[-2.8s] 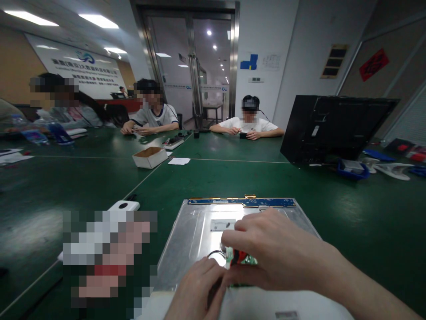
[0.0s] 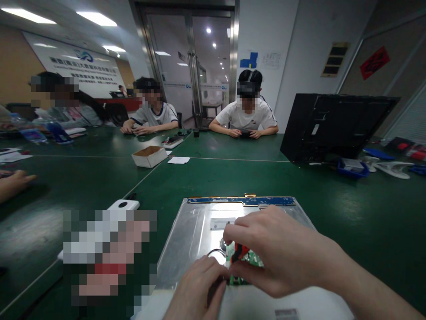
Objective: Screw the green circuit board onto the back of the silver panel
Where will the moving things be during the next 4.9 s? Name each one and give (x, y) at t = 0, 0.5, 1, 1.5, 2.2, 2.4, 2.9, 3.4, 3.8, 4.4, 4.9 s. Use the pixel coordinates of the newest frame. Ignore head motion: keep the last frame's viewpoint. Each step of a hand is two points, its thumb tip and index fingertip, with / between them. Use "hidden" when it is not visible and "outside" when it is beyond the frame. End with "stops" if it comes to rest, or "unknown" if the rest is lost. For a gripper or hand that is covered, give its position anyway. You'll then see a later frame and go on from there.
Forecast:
right hand: (237, 270)/(238, 256) (241, 271)/(235, 258) (240, 265)/(235, 256) (230, 264)/(237, 256) (236, 264)/(232, 252) (238, 277)/(232, 260) (242, 272)/(234, 262) (236, 266)/(238, 261) (235, 277)/(236, 263) (231, 269)/(235, 259) (233, 268)/(236, 257)

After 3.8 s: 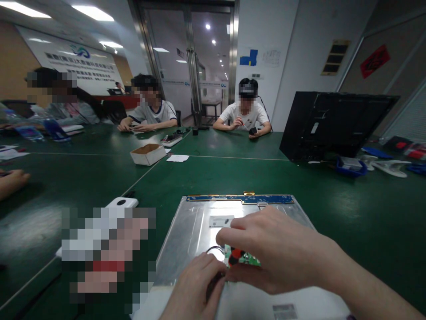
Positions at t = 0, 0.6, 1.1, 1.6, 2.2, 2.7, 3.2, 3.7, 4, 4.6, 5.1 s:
orange and black screwdriver: (235, 255) (239, 251) (240, 248) (239, 246) (240, 248) (238, 249) (237, 255) (238, 251) (238, 252) (236, 251) (235, 256)
right hand: (233, 273)/(234, 259) (229, 265)/(233, 255) (231, 264)/(234, 254) (233, 262)/(233, 250) (236, 258)/(238, 254) (231, 264)/(237, 256) (230, 276)/(236, 260) (230, 270)/(236, 257) (238, 262)/(234, 254) (233, 269)/(234, 255) (233, 272)/(236, 261)

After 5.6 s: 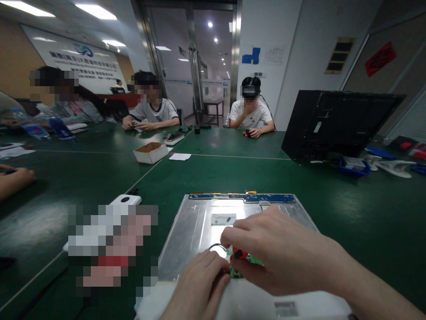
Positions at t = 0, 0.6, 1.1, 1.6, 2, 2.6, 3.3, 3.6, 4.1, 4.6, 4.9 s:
right hand: (239, 265)/(238, 260) (240, 264)/(235, 256) (236, 260)/(235, 254) (237, 259)/(237, 255) (233, 260)/(235, 251) (240, 256)/(232, 251) (231, 260)/(232, 252) (238, 261)/(228, 253) (237, 259)/(233, 253) (233, 260)/(234, 253) (232, 261)/(233, 252)

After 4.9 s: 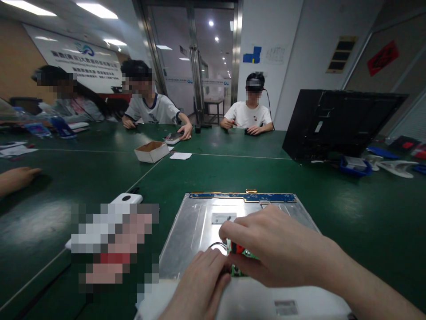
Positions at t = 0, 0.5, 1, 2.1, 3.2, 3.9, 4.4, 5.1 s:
orange and black screwdriver: (237, 248) (236, 252) (237, 247) (238, 246) (238, 247) (249, 232) (280, 193) (275, 199)
left hand: (225, 274)/(233, 272) (223, 272)/(230, 273) (224, 273)/(231, 274) (227, 274)/(232, 275) (225, 274)/(233, 271) (222, 279)/(230, 277) (219, 241)/(221, 239) (226, 212)/(228, 215)
right hand: (233, 259)/(234, 251) (238, 260)/(232, 254) (235, 260)/(232, 250) (237, 258)/(233, 250) (229, 262)/(235, 249) (241, 244)/(246, 234) (282, 197)/(279, 194) (279, 203)/(272, 205)

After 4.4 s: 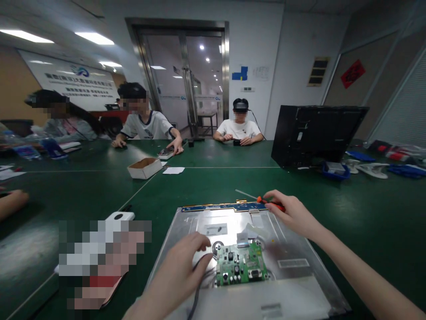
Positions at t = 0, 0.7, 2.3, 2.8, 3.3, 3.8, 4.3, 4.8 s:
orange and black screwdriver: (265, 201) (263, 207) (263, 201) (264, 204) (274, 197) (273, 201) (275, 210) (271, 216)
small dark screw: (219, 229) (222, 224) hidden hidden hidden hidden (257, 242) (257, 243)
left hand: (210, 252)/(212, 250) (218, 224)/(220, 226) (256, 246)/(261, 246) (255, 247)/(261, 245) (258, 245)/(259, 245) (257, 245)/(259, 245) stops
right hand: (266, 205)/(264, 203) (267, 211)/(261, 213) (262, 203)/(261, 203) (263, 207)/(264, 206) (272, 201)/(278, 197) (275, 197)/(280, 193) (275, 206)/(279, 188) (270, 217)/(273, 196)

